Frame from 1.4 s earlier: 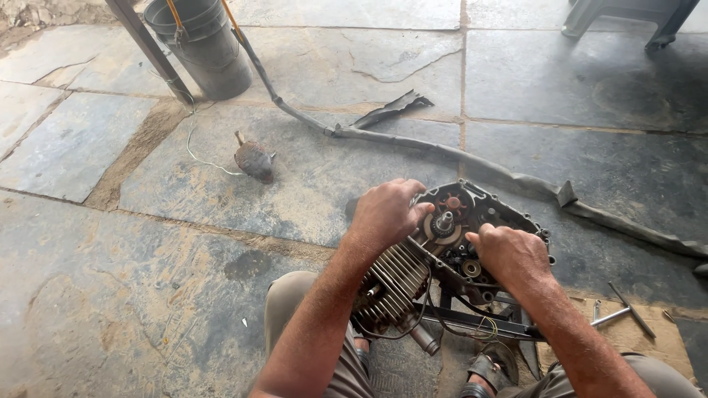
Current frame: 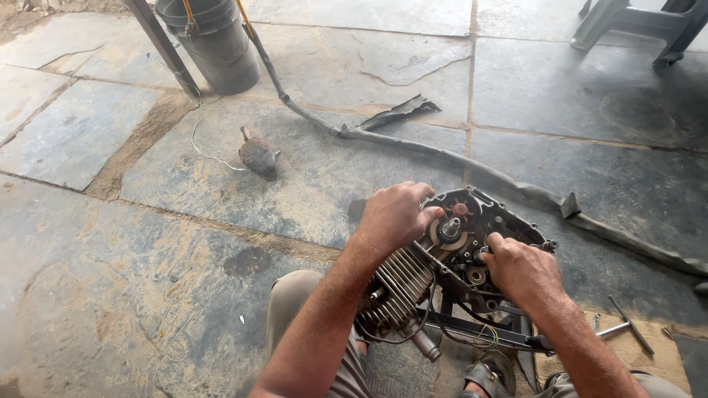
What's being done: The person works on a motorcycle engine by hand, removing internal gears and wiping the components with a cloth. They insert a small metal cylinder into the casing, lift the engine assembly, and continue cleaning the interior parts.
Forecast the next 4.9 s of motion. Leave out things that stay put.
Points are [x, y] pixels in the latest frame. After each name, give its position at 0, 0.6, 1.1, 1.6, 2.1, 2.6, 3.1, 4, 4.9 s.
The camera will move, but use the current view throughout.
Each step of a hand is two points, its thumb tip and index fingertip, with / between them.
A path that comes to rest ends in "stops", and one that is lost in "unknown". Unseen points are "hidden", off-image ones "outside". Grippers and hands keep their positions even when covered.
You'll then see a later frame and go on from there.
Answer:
right hand: [479, 255]/[497, 255] [477, 251]/[493, 255] [479, 256]/[496, 256] [475, 248]/[497, 256] [473, 257]/[473, 232] [491, 262]/[486, 258] [492, 259]/[471, 233] [477, 252]/[469, 245] [479, 266]/[470, 251]

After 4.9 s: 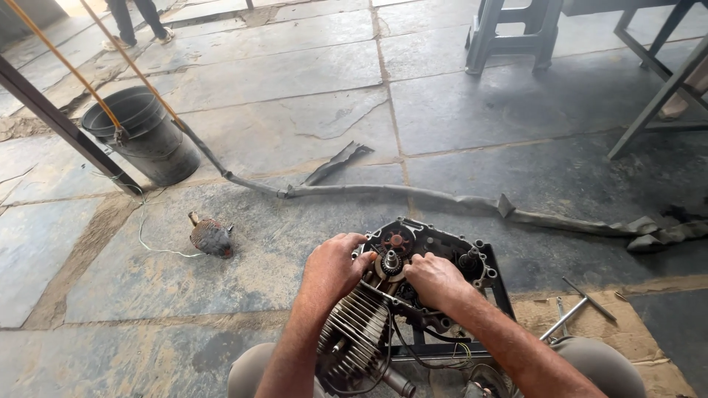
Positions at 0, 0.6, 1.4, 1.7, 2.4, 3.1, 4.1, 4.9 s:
dark green cleaning rag: hidden hidden hidden hidden [440, 249] [444, 241] hidden [430, 236]
left hand: [372, 257]/[362, 243] [368, 256]/[360, 242] [369, 257]/[360, 243] [371, 258]/[361, 242] [419, 285]/[414, 258] [415, 281]/[413, 269] [441, 268]/[434, 249] [386, 243]/[387, 217]
right hand: [429, 287]/[419, 275] [419, 270]/[412, 273] [425, 291]/[422, 284] [420, 278]/[417, 280] [439, 252]/[436, 234] [438, 246]/[438, 229] [410, 257]/[412, 242] [444, 236]/[431, 226]

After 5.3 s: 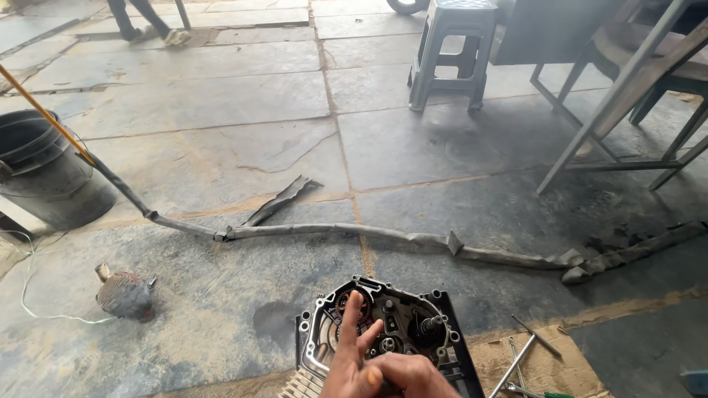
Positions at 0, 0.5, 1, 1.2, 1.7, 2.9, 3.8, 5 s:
dark green cleaning rag: [383, 328] [372, 339] [374, 347] [398, 329] [385, 343] hidden hidden [388, 318]
left hand: [365, 359]/[348, 293] [357, 334]/[351, 316] [359, 339]/[349, 321] [357, 340]/[348, 321] [354, 338]/[346, 317] [360, 341]/[351, 321] [365, 344]/[354, 324] [373, 350]/[366, 308]
right hand: [375, 386]/[369, 369] [393, 366]/[370, 345] [391, 352]/[389, 344] [392, 332]/[391, 320] [406, 362]/[397, 358] [394, 355]/[389, 354] [393, 366]/[394, 349] [399, 346]/[386, 325]

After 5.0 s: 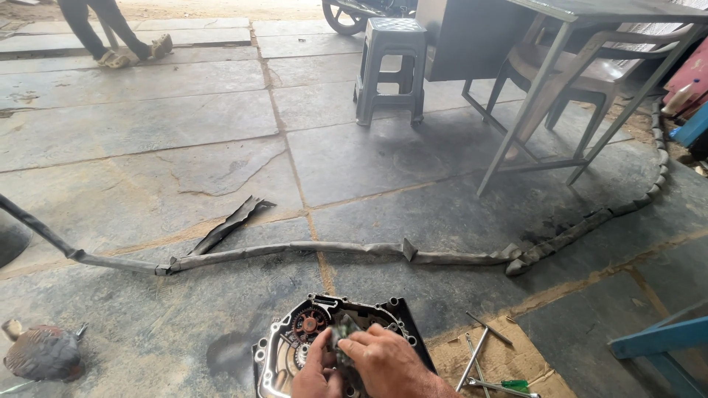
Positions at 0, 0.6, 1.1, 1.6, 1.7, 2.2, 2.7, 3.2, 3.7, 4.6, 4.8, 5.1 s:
dark green cleaning rag: [345, 333] [337, 345] [341, 358] [339, 350] [339, 350] [344, 356] [353, 352] [356, 361] [352, 359] [348, 362] [339, 363] [343, 354]
left hand: [335, 369]/[325, 326] [340, 367]/[326, 322] [344, 368]/[325, 324] [345, 368]/[327, 323] [345, 368]/[327, 323] [351, 369]/[329, 322] [348, 368]/[336, 323] [348, 364]/[349, 348] [346, 365]/[346, 349] [344, 368]/[343, 354] stops
right hand: [358, 359]/[344, 340] [352, 368]/[347, 369] [348, 368]/[358, 359] [357, 366]/[353, 357] [356, 366]/[352, 358] [353, 346]/[348, 327] [358, 356]/[353, 339] [353, 375]/[343, 329] [353, 368]/[340, 338] [351, 369]/[333, 337] [350, 369]/[331, 337] [358, 368]/[337, 334]

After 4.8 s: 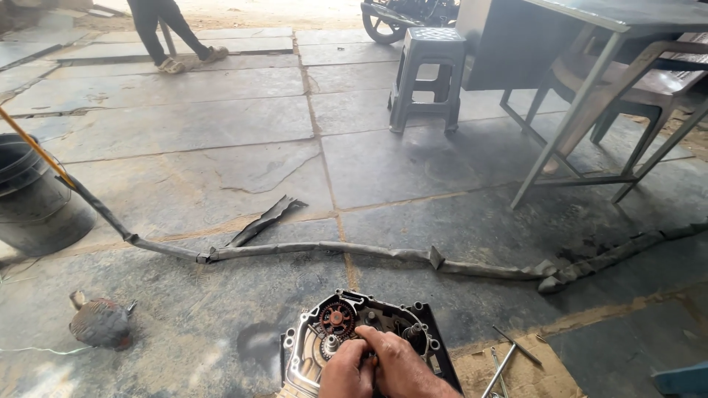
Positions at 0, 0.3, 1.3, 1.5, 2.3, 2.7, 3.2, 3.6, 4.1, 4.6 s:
dark green cleaning rag: [368, 353] [373, 344] [371, 329] [390, 336] [379, 342] [381, 347] [387, 352] [376, 351] stops
left hand: [372, 360]/[371, 345] [374, 363]/[372, 341] [375, 365]/[379, 350] [379, 355]/[372, 345] [380, 354]/[374, 340] [378, 355]/[374, 330] [377, 358]/[375, 345] stops
right hand: [378, 360]/[362, 327] [386, 360]/[368, 325] [368, 349]/[341, 298] [408, 346]/[390, 306] [388, 353]/[377, 325] [391, 360]/[375, 314] [389, 361]/[386, 336] [385, 360]/[371, 322] [380, 358]/[372, 331] [384, 358]/[376, 339]

